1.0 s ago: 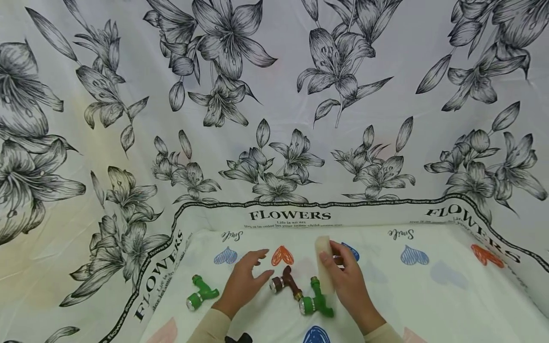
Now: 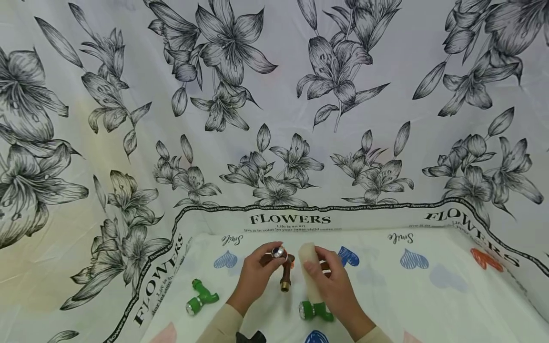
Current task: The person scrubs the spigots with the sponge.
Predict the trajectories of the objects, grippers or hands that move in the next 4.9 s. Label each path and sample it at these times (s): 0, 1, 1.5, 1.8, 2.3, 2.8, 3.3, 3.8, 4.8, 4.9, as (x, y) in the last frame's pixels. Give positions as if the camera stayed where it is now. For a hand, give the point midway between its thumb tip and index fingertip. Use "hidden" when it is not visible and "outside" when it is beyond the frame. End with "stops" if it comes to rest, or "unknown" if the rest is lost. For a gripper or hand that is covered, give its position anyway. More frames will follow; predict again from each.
beige sponge: (311, 270) (310, 266) (303, 266) (302, 265) (314, 268) (301, 271) (310, 268) (308, 272) (320, 264) (322, 264)
brown spigot: (285, 265) (296, 266) (291, 265) (291, 266) (297, 269) (289, 263) (294, 268) (294, 267) (301, 263) (303, 263)
left hand: (278, 253) (291, 249) (288, 245) (287, 247) (291, 251) (284, 244) (290, 250) (288, 248) (286, 255) (287, 257)
right hand: (304, 254) (303, 249) (296, 255) (296, 254) (305, 253) (294, 259) (303, 254) (301, 258) (315, 250) (317, 249)

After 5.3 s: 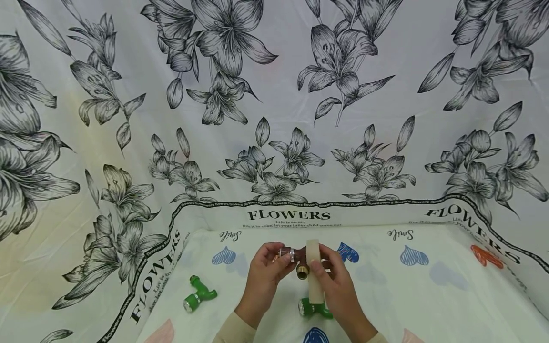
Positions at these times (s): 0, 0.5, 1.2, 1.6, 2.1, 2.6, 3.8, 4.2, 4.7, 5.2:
beige sponge: (314, 270) (310, 272) (320, 262) (315, 270) (310, 271) (319, 262) (310, 263) (318, 261) (303, 268) (312, 262)
brown spigot: (298, 258) (293, 258) (300, 263) (298, 262) (293, 260) (301, 264) (295, 267) (301, 266) (288, 263) (297, 267)
left hand: (282, 253) (283, 250) (288, 259) (286, 256) (283, 255) (287, 260) (299, 271) stops
right hand: (308, 252) (302, 257) (315, 250) (309, 254) (304, 257) (314, 251) (303, 254) (312, 248) (297, 256) (304, 250)

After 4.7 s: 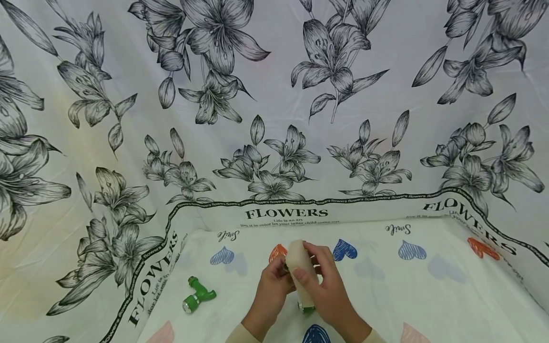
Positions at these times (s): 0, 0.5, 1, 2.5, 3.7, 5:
beige sponge: (300, 267) (309, 260) (314, 260) (316, 260) (300, 271) (302, 275)
brown spigot: (286, 262) (295, 266) (297, 266) (298, 265) (281, 251) (284, 246)
left hand: (294, 268) (297, 269) (297, 272) (298, 270) (285, 259) (286, 256)
right hand: (294, 254) (301, 249) (307, 246) (308, 246) (292, 259) (295, 258)

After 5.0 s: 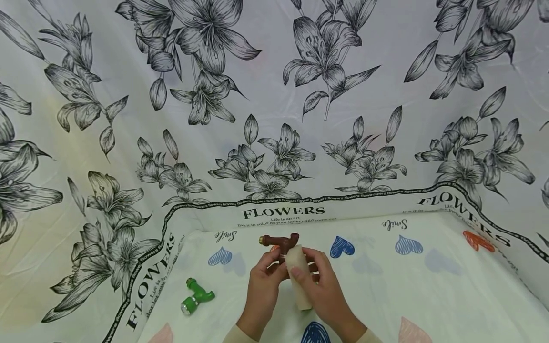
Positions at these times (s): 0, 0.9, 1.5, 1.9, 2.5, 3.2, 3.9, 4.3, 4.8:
brown spigot: (280, 245) (284, 246) (290, 251) (287, 247) (286, 247) (288, 252) (287, 252) (279, 253) (279, 255)

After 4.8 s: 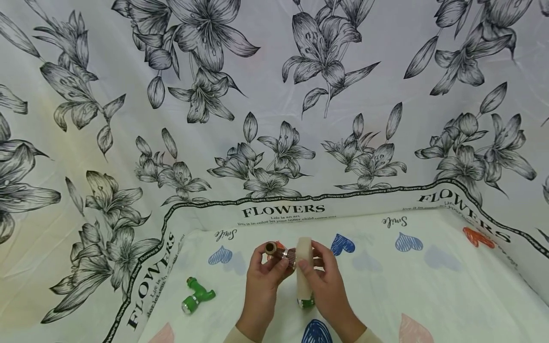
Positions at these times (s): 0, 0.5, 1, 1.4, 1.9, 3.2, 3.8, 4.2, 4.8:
beige sponge: (304, 268) (300, 271) (298, 270) (306, 269) (297, 269) (292, 275) (319, 264) (329, 261) (333, 260)
brown spigot: (280, 253) (278, 254) (274, 255) (280, 257) (274, 253) (269, 248) (211, 247) (217, 262) (225, 268)
left hand: (278, 253) (275, 253) (274, 254) (279, 256) (273, 254) (263, 248) (208, 248) (209, 265) (220, 255)
right hand: (299, 250) (297, 253) (294, 254) (302, 250) (291, 257) (285, 259) (313, 247) (324, 244) (330, 242)

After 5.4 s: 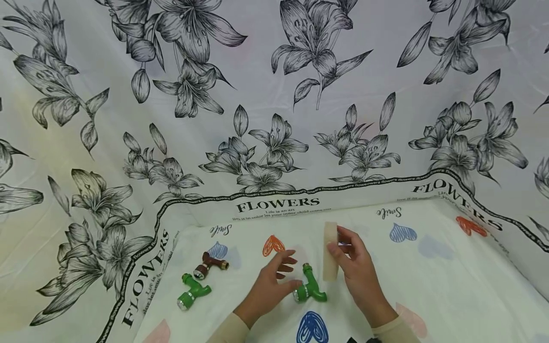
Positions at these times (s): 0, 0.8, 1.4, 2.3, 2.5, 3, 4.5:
beige sponge: (330, 251) (318, 262) (308, 267) (301, 272) (303, 270) (312, 267) (309, 267)
green spigot: (310, 288) (296, 268) (291, 263) (286, 254) (288, 258) (292, 264) (290, 264)
left hand: (293, 267) (290, 258) (286, 247) (280, 243) (281, 243) (285, 248) (282, 249)
right hand: (326, 235) (311, 244) (299, 250) (293, 259) (295, 255) (303, 251) (300, 251)

